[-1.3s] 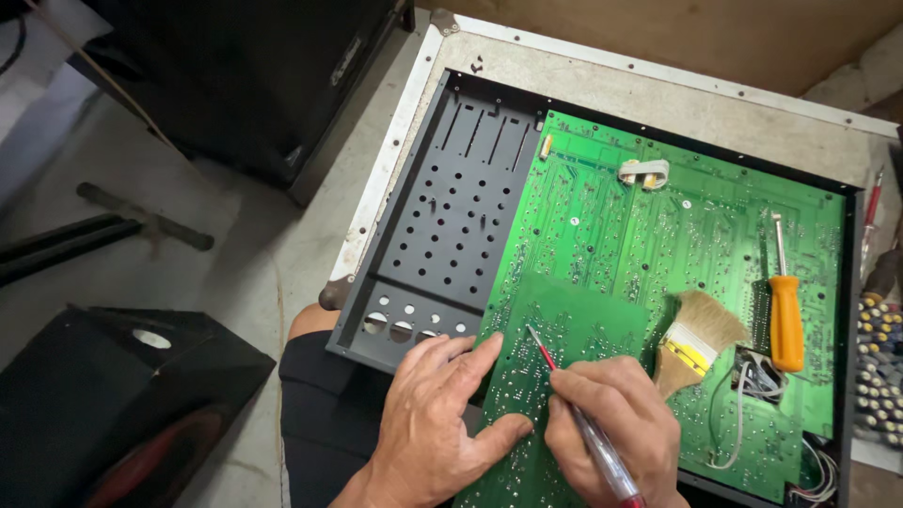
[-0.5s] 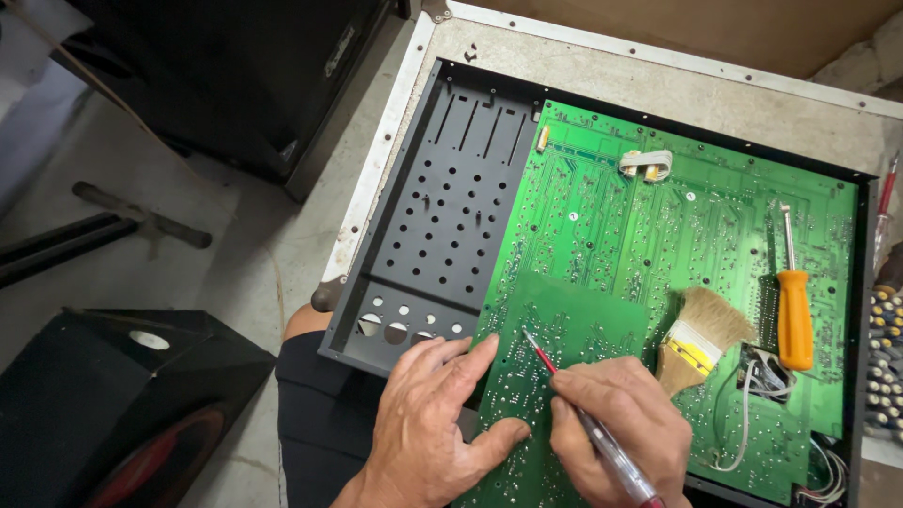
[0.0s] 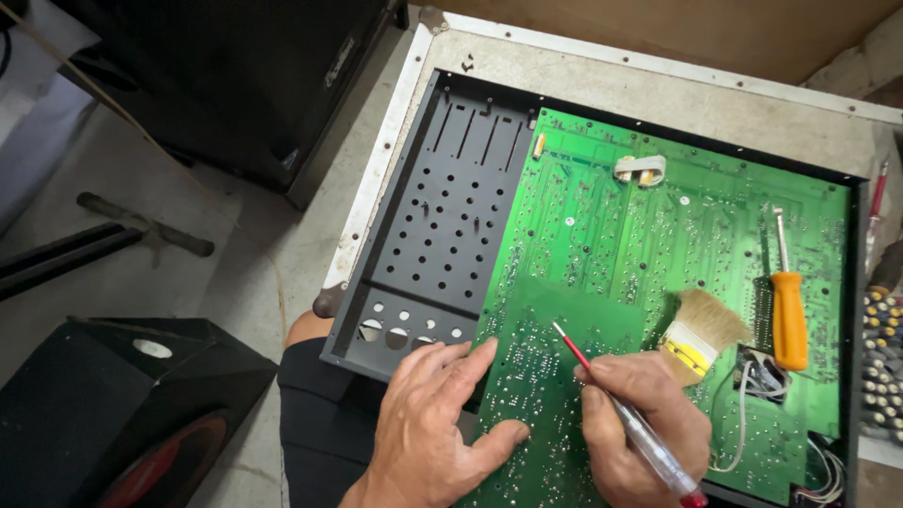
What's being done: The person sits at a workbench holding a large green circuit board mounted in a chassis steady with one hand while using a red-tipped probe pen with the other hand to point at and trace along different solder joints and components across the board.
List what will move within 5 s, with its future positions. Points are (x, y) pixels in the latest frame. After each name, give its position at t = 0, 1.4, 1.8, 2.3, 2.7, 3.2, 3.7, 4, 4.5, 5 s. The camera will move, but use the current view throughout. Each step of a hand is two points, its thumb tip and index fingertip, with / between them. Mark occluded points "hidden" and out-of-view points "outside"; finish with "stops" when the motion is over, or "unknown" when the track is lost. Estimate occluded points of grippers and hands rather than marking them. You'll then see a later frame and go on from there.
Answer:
red-tipped probe pen with clear handle: (625, 415) (598, 426) (600, 427) (572, 436) (576, 437) (594, 438) (615, 429) (602, 423) (617, 425) (605, 426)
right hand: (594, 383)/(600, 369) (565, 396)/(572, 380) (570, 396)/(579, 379) (549, 408)/(554, 387) (554, 407)/(558, 388) (562, 402)/(571, 390) (571, 393)/(584, 380) (565, 389)/(578, 377) (577, 395)/(588, 388) (566, 396)/(580, 388)

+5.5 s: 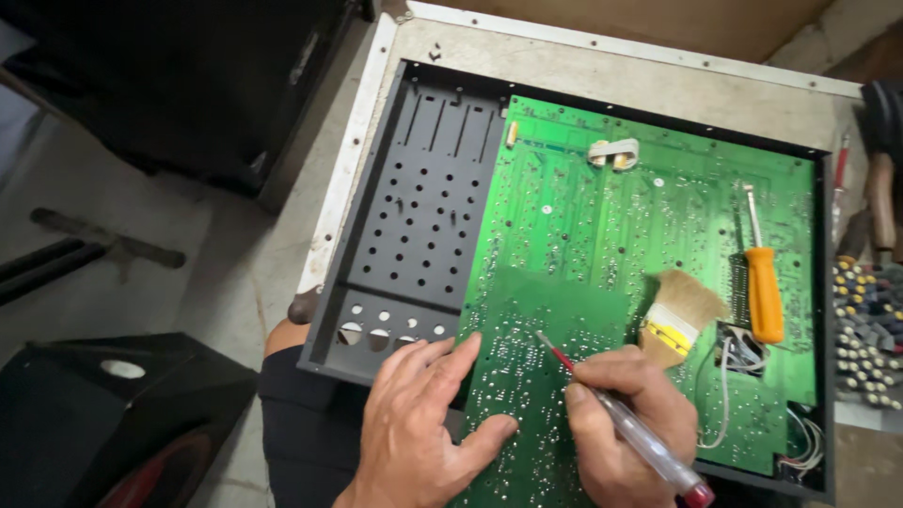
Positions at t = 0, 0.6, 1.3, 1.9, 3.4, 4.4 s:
red-tipped probe pen with clear handle: (619, 413) (623, 412) (601, 365) (593, 361) (620, 353) (596, 352)
right hand: (577, 387)/(587, 374) (588, 382)/(607, 367) (564, 346)/(571, 332) (558, 340)/(567, 328) (589, 338)/(591, 319) (556, 339)/(567, 326)

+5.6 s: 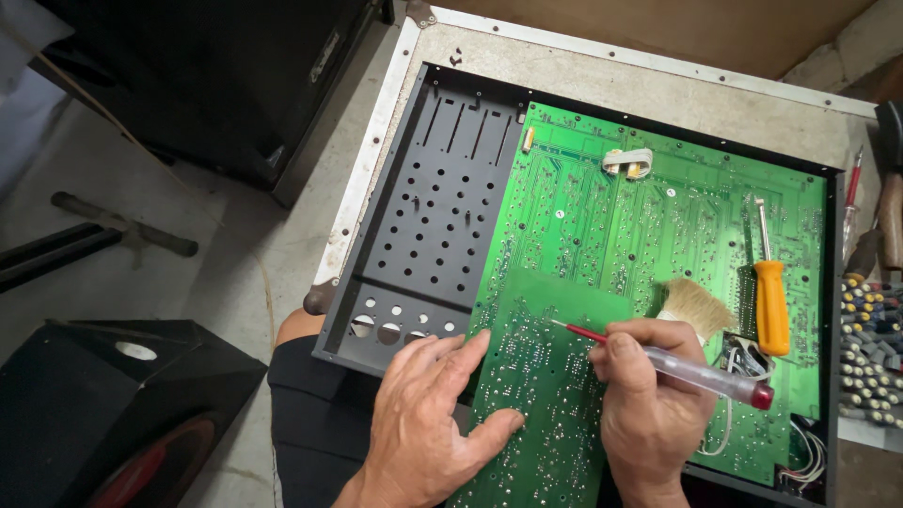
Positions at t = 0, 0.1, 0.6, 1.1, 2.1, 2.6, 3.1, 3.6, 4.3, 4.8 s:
red-tipped probe pen with clear handle: (655, 358) (639, 359) (604, 365) (601, 362) (606, 358) (609, 370) (606, 380) (605, 380) (608, 381) (599, 375)
right hand: (621, 338)/(626, 327) (600, 342)/(611, 327) (571, 347)/(582, 341) (563, 341)/(572, 333) (566, 335)/(582, 325) (572, 345)/(584, 333) (567, 351)/(577, 346) (565, 349)/(573, 346) (568, 350)/(579, 348) (560, 346)/(571, 341)

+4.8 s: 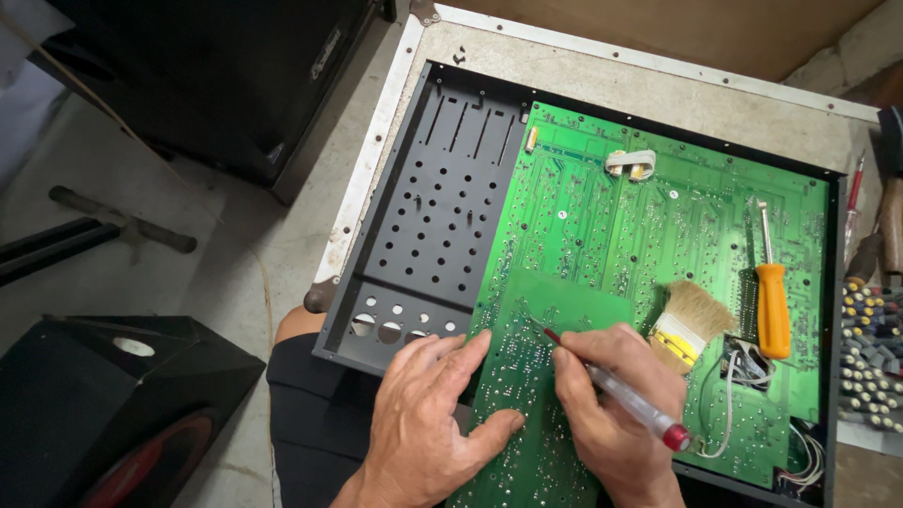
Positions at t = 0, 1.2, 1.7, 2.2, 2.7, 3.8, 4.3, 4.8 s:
red-tipped probe pen with clear handle: (600, 377) (588, 382) (538, 406) (576, 395) (563, 405) (610, 376) (594, 397) (588, 411)
left hand: (515, 422)/(484, 333) (512, 422)/(482, 333) (506, 412)/(482, 329) (514, 418)/(483, 330) (512, 417)/(482, 332) (534, 372)/(498, 285) (533, 375)/(502, 286) (535, 379)/(505, 287)
right hand: (560, 347)/(572, 342) (548, 353)/(561, 343) (512, 374)/(523, 356) (541, 356)/(564, 350) (531, 367)/(546, 361) (579, 361)/(603, 343) (565, 378)/(580, 367) (562, 388)/(573, 377)

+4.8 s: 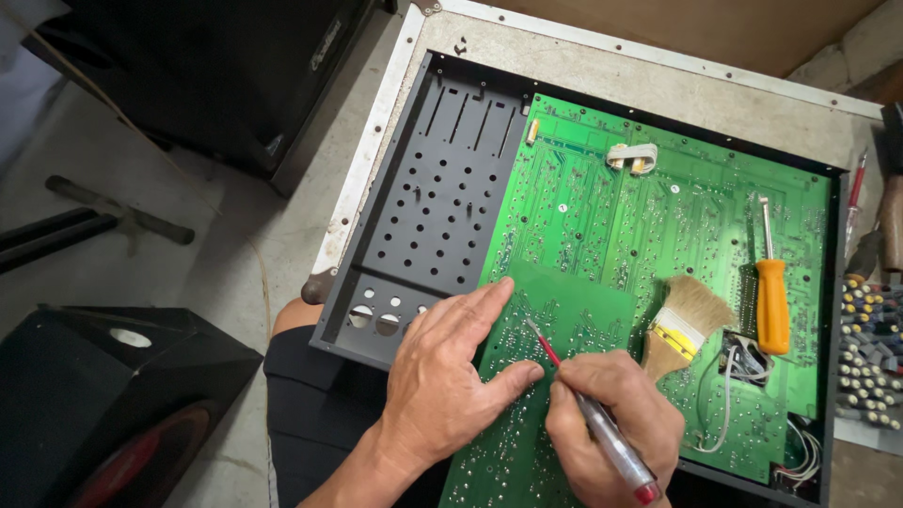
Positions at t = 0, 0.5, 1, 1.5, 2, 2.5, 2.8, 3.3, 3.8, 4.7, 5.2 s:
red-tipped probe pen with clear handle: (586, 405) (577, 417) (572, 410) (544, 423) (540, 424) (530, 424) (528, 423) (527, 419) (583, 403) (615, 370) (628, 369)
right hand: (560, 382)/(572, 371) (547, 391)/(556, 379) (544, 383)/(553, 371) (520, 405)/(526, 380) (517, 401)/(521, 375) (510, 405)/(514, 376) (509, 399)/(512, 372) (506, 397)/(514, 370) (545, 380)/(554, 356) (581, 369)/(583, 352) (589, 364)/(598, 346)

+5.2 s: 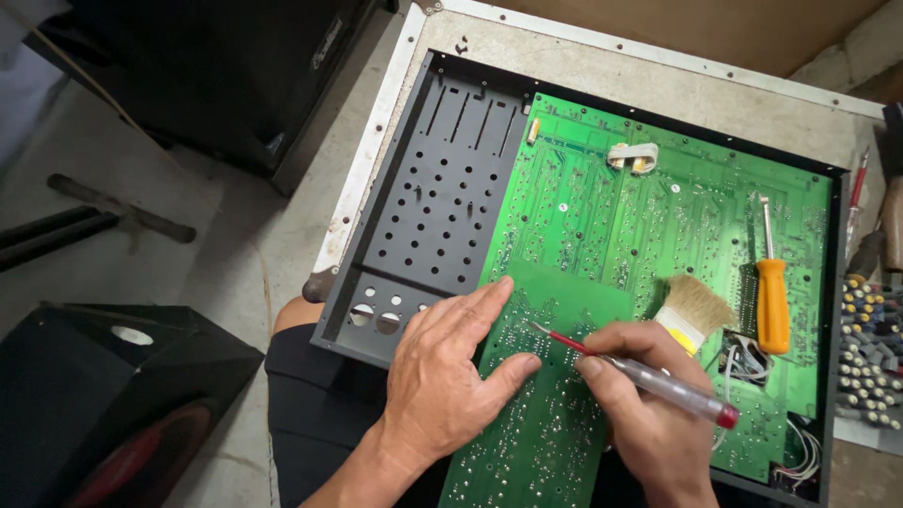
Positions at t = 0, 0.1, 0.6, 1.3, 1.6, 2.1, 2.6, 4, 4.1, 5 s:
red-tipped probe pen with clear handle: (628, 368) (624, 387) (569, 421) (546, 419) (561, 418) (589, 408) (594, 409) (576, 409) (583, 406) (605, 378)
right hand: (589, 363)/(598, 345) (582, 377)/(594, 360) (542, 399)/(545, 380) (516, 392)/(525, 377) (528, 395)/(547, 378) (560, 379)/(573, 371) (557, 382)/(576, 370) (547, 394)/(551, 373) (554, 395)/(554, 375) (569, 374)/(573, 355)

